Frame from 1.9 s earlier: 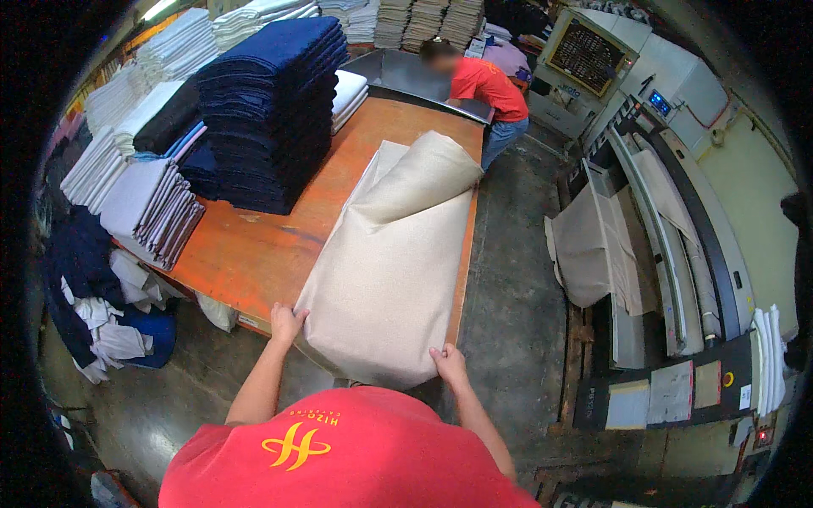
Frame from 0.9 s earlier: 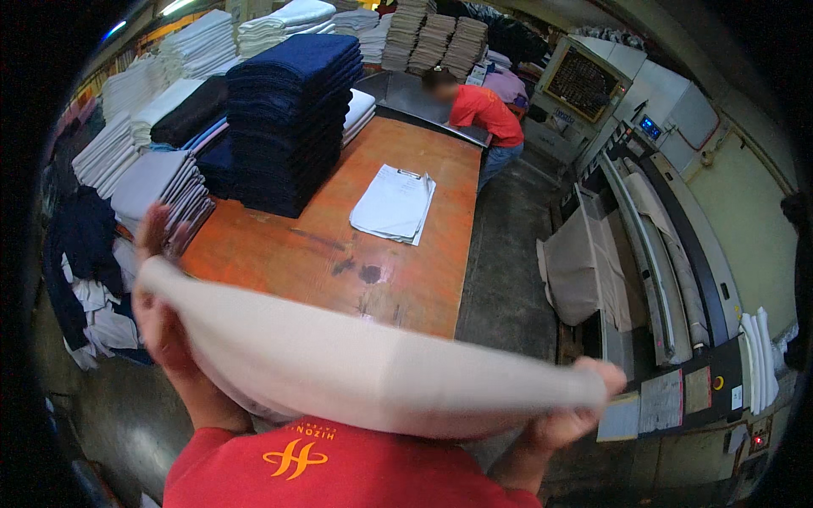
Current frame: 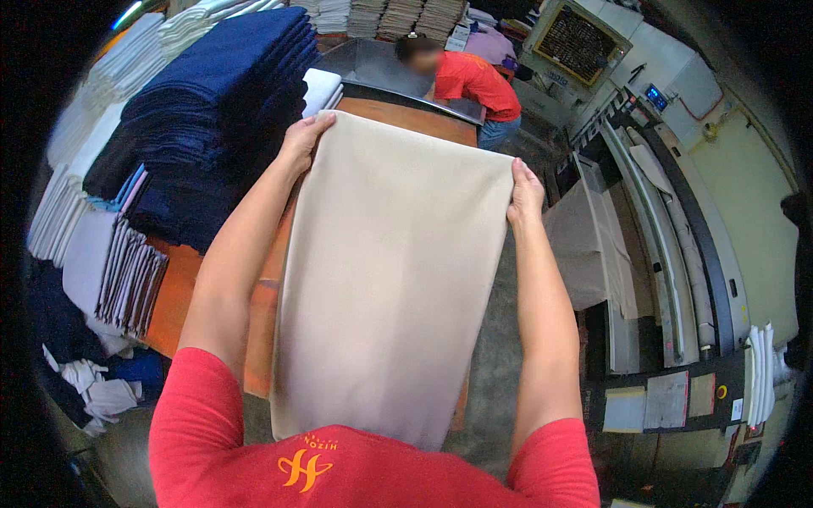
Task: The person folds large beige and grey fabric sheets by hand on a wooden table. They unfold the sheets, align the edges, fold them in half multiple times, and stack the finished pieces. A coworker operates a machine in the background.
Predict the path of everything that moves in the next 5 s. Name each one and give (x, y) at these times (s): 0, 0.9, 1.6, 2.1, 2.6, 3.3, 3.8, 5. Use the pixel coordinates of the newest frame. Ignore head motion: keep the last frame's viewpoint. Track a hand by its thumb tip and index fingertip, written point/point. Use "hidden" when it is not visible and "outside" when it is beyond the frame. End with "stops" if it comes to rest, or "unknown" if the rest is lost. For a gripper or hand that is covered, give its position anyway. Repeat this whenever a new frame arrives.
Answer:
beige fabric sheet: (387, 273) (382, 309) (384, 325) (380, 329) (379, 318) (382, 295) (381, 299) (381, 324)
left hand: (333, 115)/(337, 118) (306, 303)/(295, 293) (293, 344)/(293, 346) (292, 377)/(285, 369) (302, 321)/(290, 315) (336, 171)/(340, 168) (314, 276)/(307, 263) (292, 393)/(281, 383)
right hand: (511, 159)/(506, 161) (445, 310)/(460, 303) (456, 410)/(451, 406) (432, 425)/(441, 417) (442, 369)/(453, 365) (470, 200)/(466, 199) (454, 288)/(461, 274) (421, 433)/(422, 421)

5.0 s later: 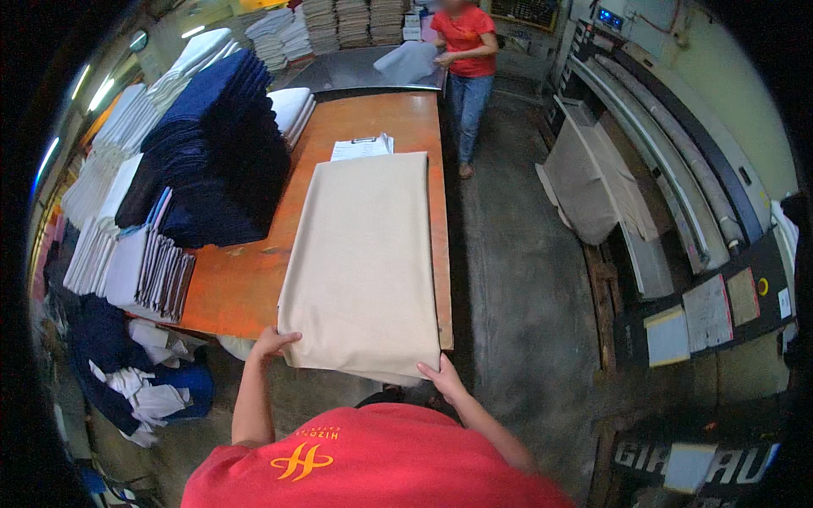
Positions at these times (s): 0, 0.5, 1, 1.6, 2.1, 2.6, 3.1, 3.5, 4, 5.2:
beige fabric sheet: (365, 262) (365, 275) (360, 272) (358, 275) (364, 267) (364, 260) (358, 267) (361, 267) (362, 282) (352, 256)
left hand: (297, 338)/(290, 334) (302, 376)/(305, 374) (293, 360)/(287, 349) (298, 303)/(296, 309) (312, 307)/(304, 306) (308, 272)/(298, 271) (293, 294)/(295, 298) (300, 328)/(290, 327) (312, 379)/(312, 375) (281, 308)/(281, 302)
right hand: (418, 362)/(423, 355) (427, 379)/(425, 375) (435, 383)/(442, 364) (450, 349)/(454, 345) (432, 306)/(446, 298) (426, 279)/(441, 273) (435, 337)/(435, 343) (430, 363)/(437, 356) (428, 385)/(429, 383) (426, 288)/(432, 292)

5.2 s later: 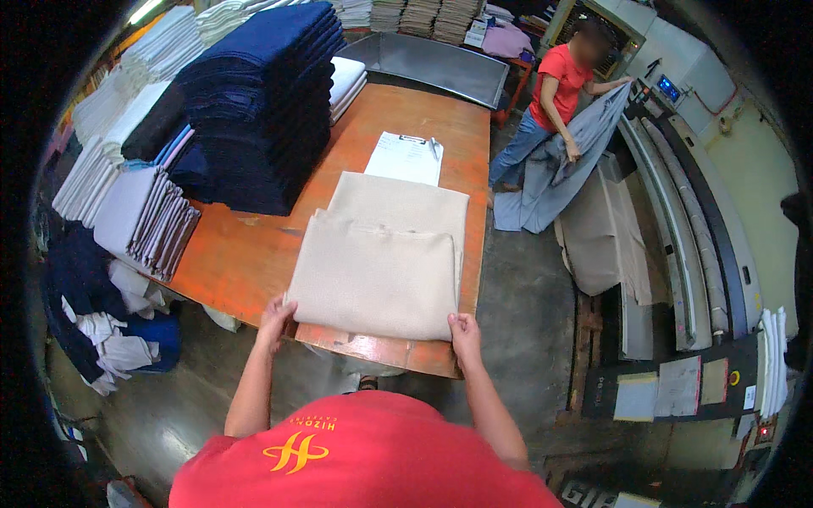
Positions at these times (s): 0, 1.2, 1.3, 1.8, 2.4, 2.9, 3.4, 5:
beige fabric sheet: (384, 264) (386, 287) (387, 286) (389, 288) (391, 295) (391, 297) (422, 161) (403, 133)
left hand: (296, 300)/(294, 292) (304, 254)/(316, 257) (320, 278)/(314, 267) (316, 275)/(307, 269) (329, 268)/(317, 254) (329, 277)/(319, 277) (355, 129)/(348, 121) (467, 283)/(460, 259)
right hand: (449, 314)/(452, 318) (464, 274)/(465, 276) (458, 292)/(462, 292) (455, 310)/(462, 312) (459, 278)/(473, 283) (459, 284)/(473, 282) (487, 139)/(501, 121) (565, 416)/(562, 414)

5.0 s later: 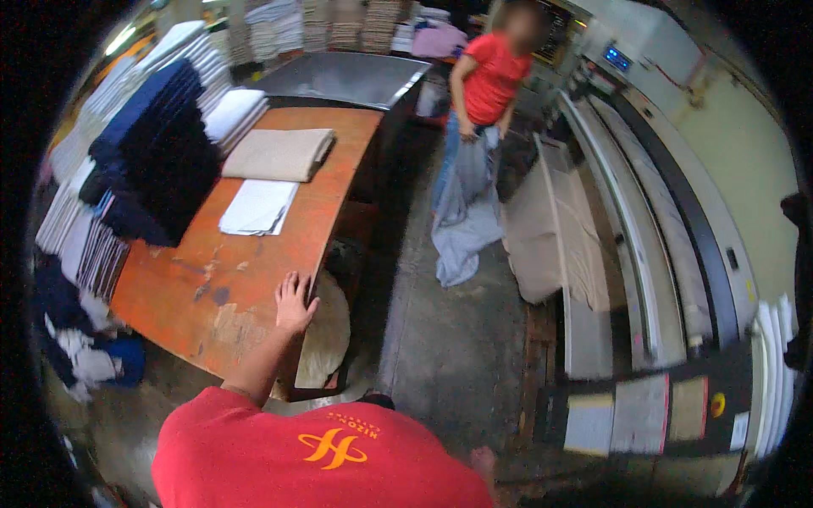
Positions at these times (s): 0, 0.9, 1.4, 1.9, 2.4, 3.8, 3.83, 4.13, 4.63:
beige fabric sheet: (559, 235) (559, 235) (550, 238) (561, 230) (517, 263) (396, 472) (389, 470) (365, 507) outside
left hand: (315, 300)/(304, 276) (366, 265)/(368, 251) (457, 234)/(457, 240) (461, 247)/(476, 272) (373, 267)/(398, 275) (254, 482)/(272, 485) (248, 478)/(268, 480) outside outside
right hand: (489, 444)/(483, 442) (542, 307)/(538, 318) (550, 289)/(543, 294) (488, 257)/(487, 259) (384, 301)/(373, 288) outside outside outside outside

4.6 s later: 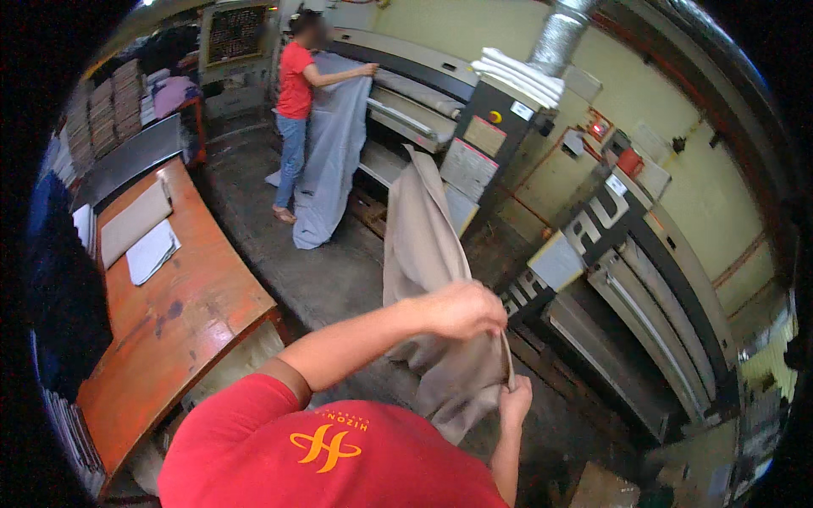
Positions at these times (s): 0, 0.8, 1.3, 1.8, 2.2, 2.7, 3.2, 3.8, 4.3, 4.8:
beige fabric sheet: (438, 298) (527, 343) (521, 293) (559, 338) (533, 341) (498, 292) (460, 384) (295, 387) (278, 480) (262, 497)
left hand: (493, 331)/(492, 323) (479, 198)/(475, 194) (569, 383)/(571, 376) (546, 302)/(560, 302) (479, 277)/(486, 274) (552, 389)/(550, 379) (451, 353)/(446, 346) (284, 465)/(281, 460) (216, 499)/(216, 495) (215, 498)/(207, 484)
right hand: (508, 387)/(512, 377) (608, 444)/(609, 442) (557, 386)/(568, 372) (649, 457)/(649, 456) (655, 469)/(657, 466) (545, 385)/(545, 377) (522, 369)/(519, 355) (165, 129)/(161, 148) (254, 367)/(236, 345) (207, 451)/(212, 450)

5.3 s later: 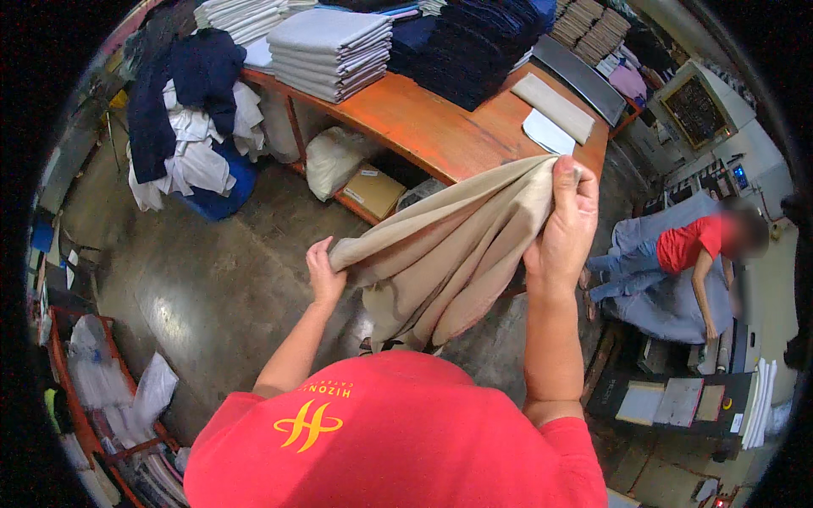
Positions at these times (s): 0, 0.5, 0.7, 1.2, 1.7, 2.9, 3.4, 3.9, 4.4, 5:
beige fabric sheet: (445, 254) (445, 209) (464, 195) (468, 192) (403, 277) (455, 308) (442, 258) (474, 228) (558, 256) (439, 224)
left hand: (339, 268)/(331, 240) (351, 290)/(324, 279) (382, 292)/(354, 269) (346, 249)/(335, 230) (271, 211)/(279, 206) (456, 255)/(464, 252) (562, 15)/(554, 7) outside (649, 22)/(637, 15) unknown
right hand: (569, 162)/(562, 169) (613, 64)/(600, 68) (629, 33)/(614, 39) (694, 48)/(673, 43) (586, 238)/(579, 236) (448, 292)/(455, 288) (433, 320)/(436, 311) (453, 307)/(453, 300) (488, 389)/(487, 383) (457, 453)/(459, 457)

